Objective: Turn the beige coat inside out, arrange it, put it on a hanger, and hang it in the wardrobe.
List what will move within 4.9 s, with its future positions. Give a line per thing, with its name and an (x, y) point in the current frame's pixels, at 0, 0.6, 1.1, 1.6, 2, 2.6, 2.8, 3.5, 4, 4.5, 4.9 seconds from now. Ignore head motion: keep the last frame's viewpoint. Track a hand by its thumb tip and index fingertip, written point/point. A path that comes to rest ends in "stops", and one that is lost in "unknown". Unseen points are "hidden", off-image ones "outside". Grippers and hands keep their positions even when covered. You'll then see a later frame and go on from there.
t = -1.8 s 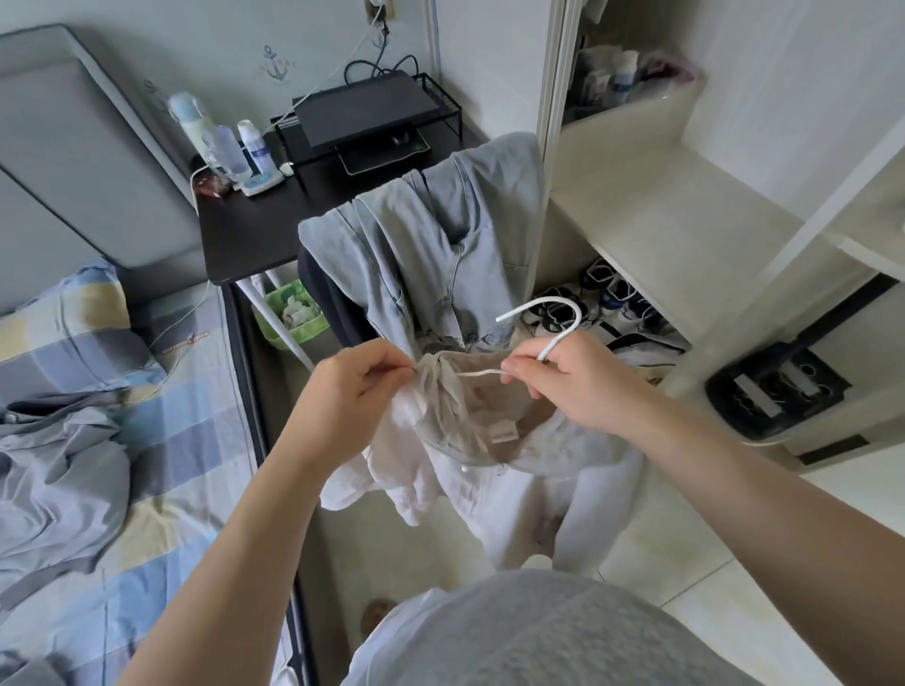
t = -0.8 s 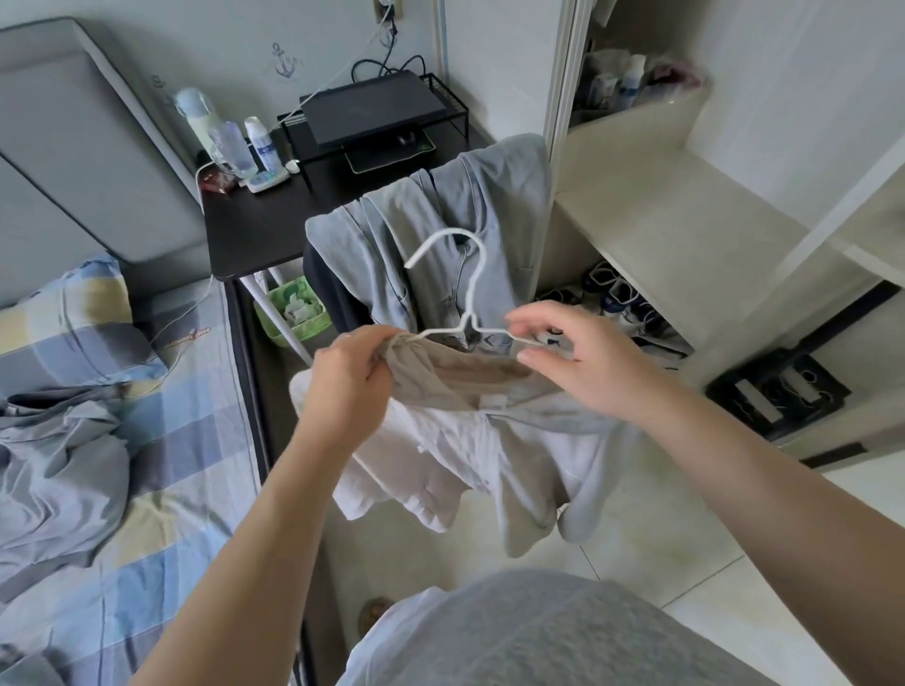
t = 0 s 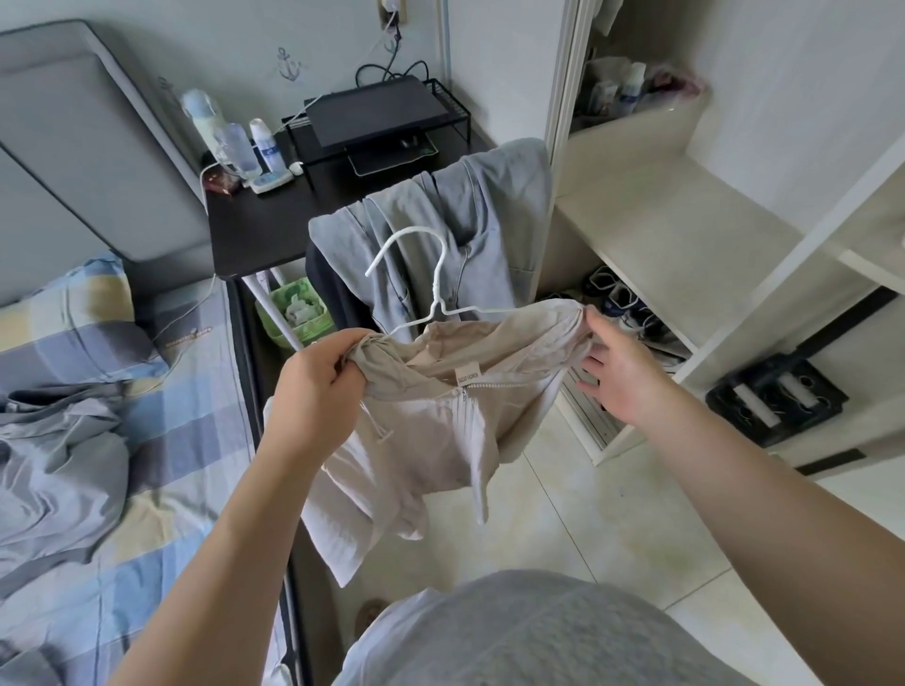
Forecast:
beige coat: (438, 410) (463, 435) (481, 441) (475, 434) (494, 426) (509, 423) (505, 430) (498, 452) (507, 460) (480, 438) (481, 427)
white wire hanger: (438, 320) (468, 351) (495, 327) (503, 358) (518, 328) (585, 333) (565, 362) (555, 358) (541, 352) (471, 313) (452, 309)
left hand: (349, 366)/(396, 343) (375, 387)/(408, 375) (392, 361)/(434, 335) (336, 346)/(373, 306) (406, 317)/(438, 286) (337, 328)/(357, 322) (329, 304)/(349, 299) (411, 342)/(406, 374) (450, 349)/(460, 359) (402, 317)/(420, 332) (385, 316)/(404, 326)
right hand: (578, 307)/(569, 316) (607, 335)/(595, 319) (548, 337)/(537, 327) (520, 360)/(518, 382) (527, 333)/(516, 356) (598, 336)/(580, 357) (574, 362)/(569, 380) (574, 360)/(554, 374) (557, 354)/(542, 371) (568, 360)/(567, 326) (625, 334)/(613, 347)

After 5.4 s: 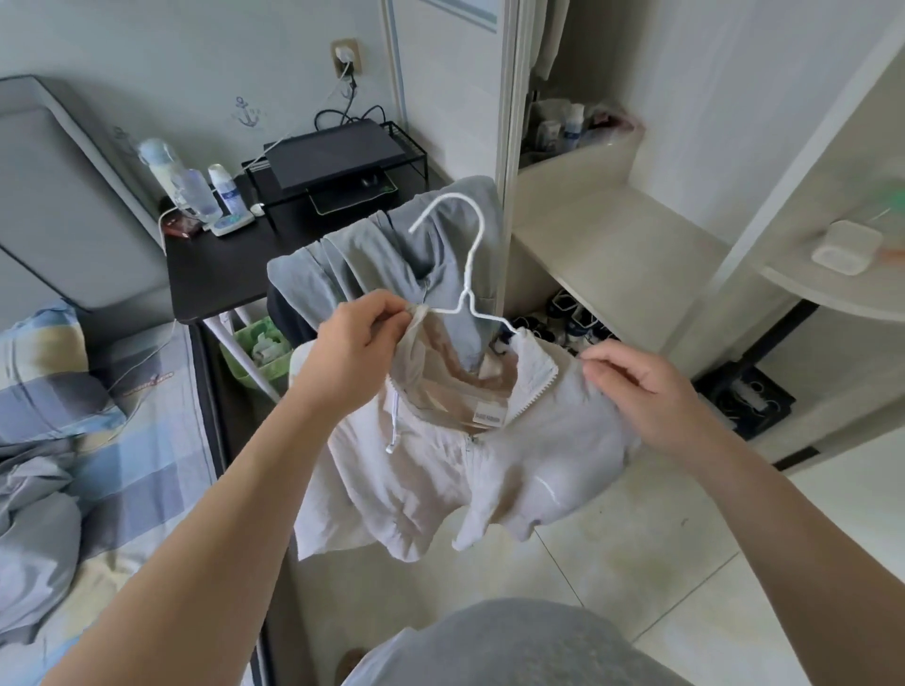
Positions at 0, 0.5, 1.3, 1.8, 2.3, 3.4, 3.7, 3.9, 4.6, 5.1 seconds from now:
beige coat: (467, 446) (620, 394) (662, 42) outside outside outside outside outside outside outside
white wire hanger: (465, 314) (713, 177) outside outside outside outside outside outside outside outside
left hand: (396, 312)/(411, 325) (577, 285)/(584, 271) (669, 0)/outside outside outside outside outside outside outside outside
right hand: (585, 365)/(585, 386) (758, 289)/(746, 309) outside outside outside outside outside outside outside outside

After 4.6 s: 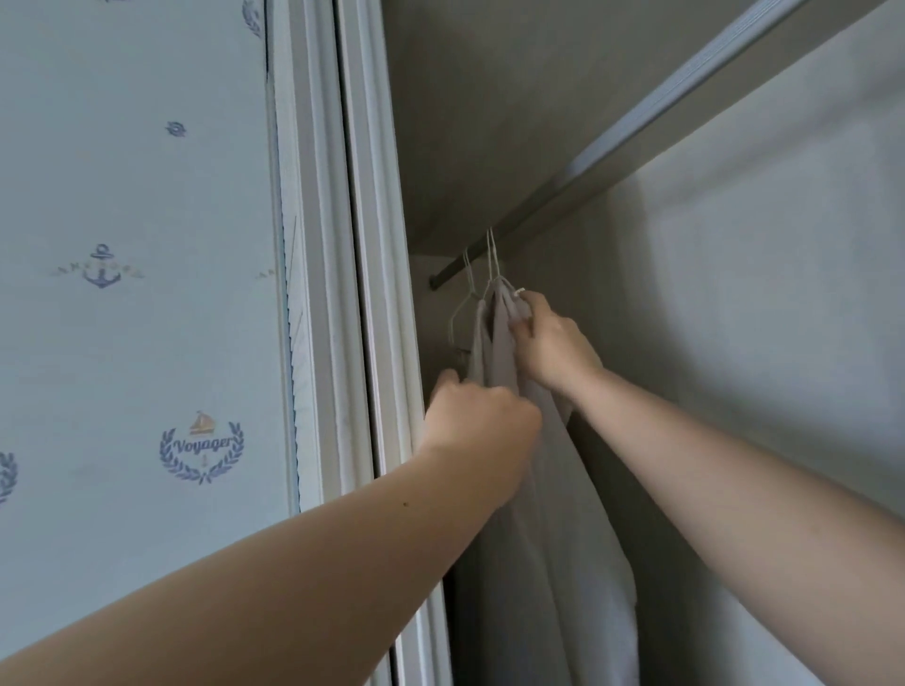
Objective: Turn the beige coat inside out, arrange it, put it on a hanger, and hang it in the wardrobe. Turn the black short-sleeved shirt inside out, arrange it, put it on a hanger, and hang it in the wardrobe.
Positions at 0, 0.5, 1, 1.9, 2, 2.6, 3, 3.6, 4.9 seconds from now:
beige coat: (552, 516) outside hidden hidden hidden hidden hidden hidden hidden
white wire hanger: (499, 279) (419, 210) hidden hidden hidden hidden hidden hidden hidden
left hand: (499, 438)/(504, 432) (287, 501)/(275, 430) unknown
right hand: (516, 317)/(519, 293) (411, 327)/(422, 228) unknown

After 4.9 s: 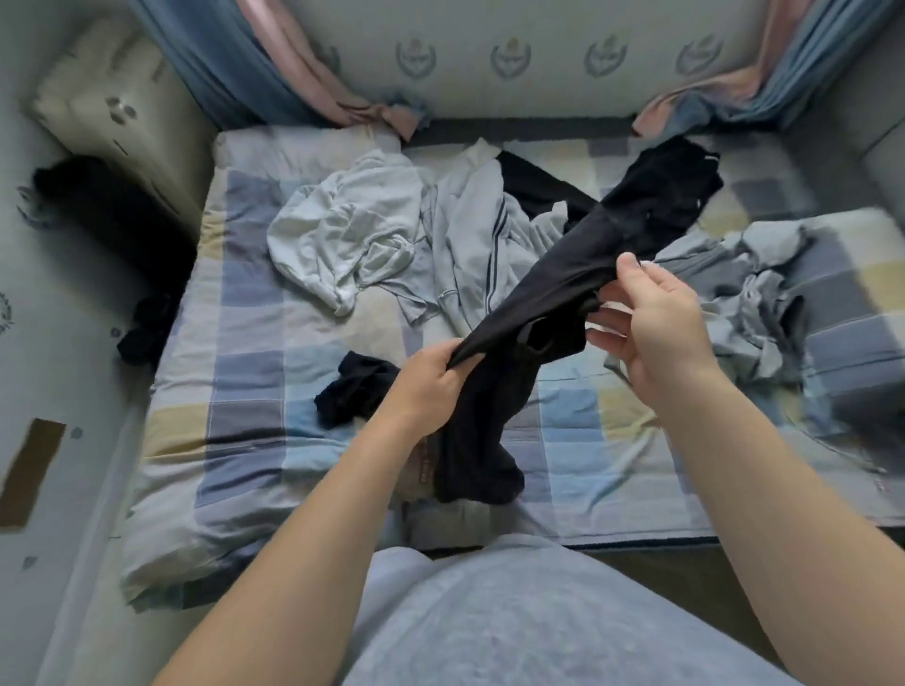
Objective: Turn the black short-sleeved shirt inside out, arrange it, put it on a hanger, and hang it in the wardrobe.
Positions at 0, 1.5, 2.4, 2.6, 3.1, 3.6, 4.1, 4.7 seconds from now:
black short-sleeved shirt: (502, 361) (532, 323) (604, 301) (576, 317) (533, 333) (592, 308) (635, 346) (573, 305)
left hand: (482, 348)/(489, 366) (471, 107)/(472, 169) (514, 275)/(538, 280) (513, 209)/(545, 217) (539, 185)/(553, 189) (536, 198)/(542, 188) (641, 298)/(628, 270) (533, 251)/(557, 271)
right hand: (619, 253)/(602, 276) (663, 305)/(660, 297) (755, 168)/(731, 155) (700, 206)/(694, 183) (563, 302)/(568, 315) (698, 192)/(670, 215) (752, 52)/(697, 90) (718, 127)/(699, 127)

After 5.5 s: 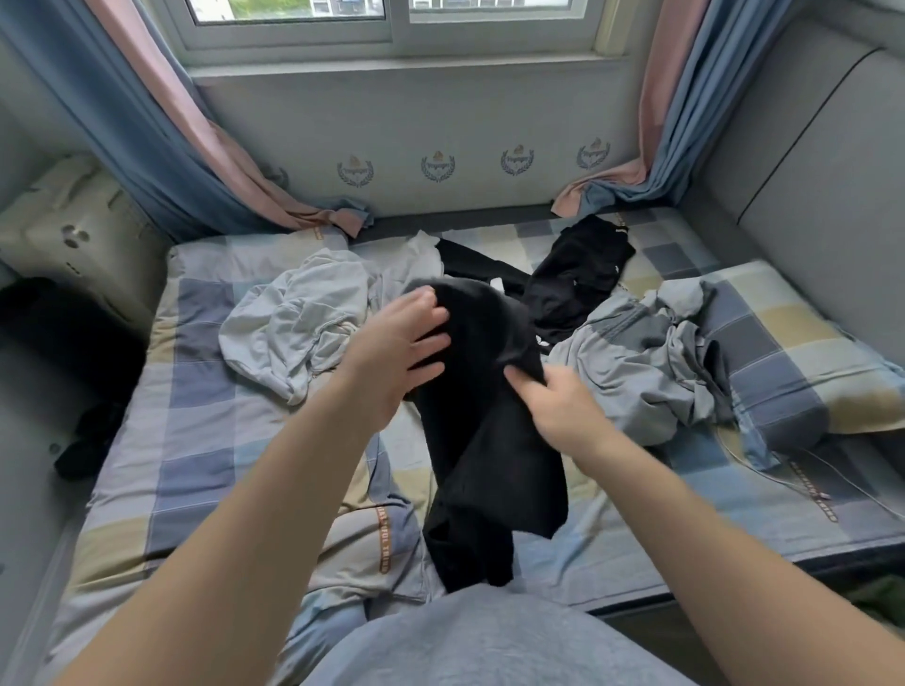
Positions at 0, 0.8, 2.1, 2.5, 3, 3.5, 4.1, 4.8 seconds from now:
black short-sleeved shirt: (484, 424) (486, 445) (448, 449) (462, 441) (511, 476) (458, 456) (459, 462) outside
left hand: (432, 295)/(441, 293) (439, 378)/(475, 370) (438, 313)/(464, 320) (408, 338)/(392, 373) (482, 437)/(491, 412) (359, 394)/(359, 382) (355, 426)/(360, 432) (500, 606)/(484, 611)
right hand: (506, 368)/(507, 396) (572, 337)/(579, 321) (464, 400)/(460, 405) (517, 347)/(508, 360) (478, 407)/(479, 411) (518, 409)/(514, 411) (590, 414)/(563, 408) outside

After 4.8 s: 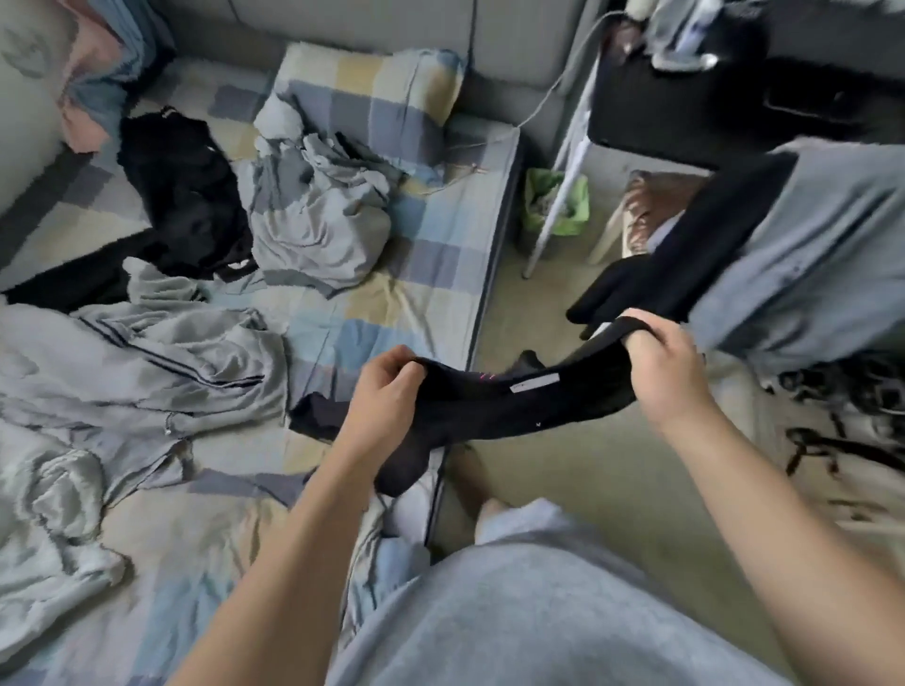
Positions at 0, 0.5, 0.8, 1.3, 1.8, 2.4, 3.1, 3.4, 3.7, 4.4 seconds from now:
black short-sleeved shirt: (495, 406) (818, 493) outside outside outside hidden hidden hidden hidden hidden
left hand: (417, 369)/(416, 387) (719, 393)/(729, 414) outside/(895, 398) outside outside unknown
right hand: (623, 340)/(601, 353) outside outside outside outside unknown

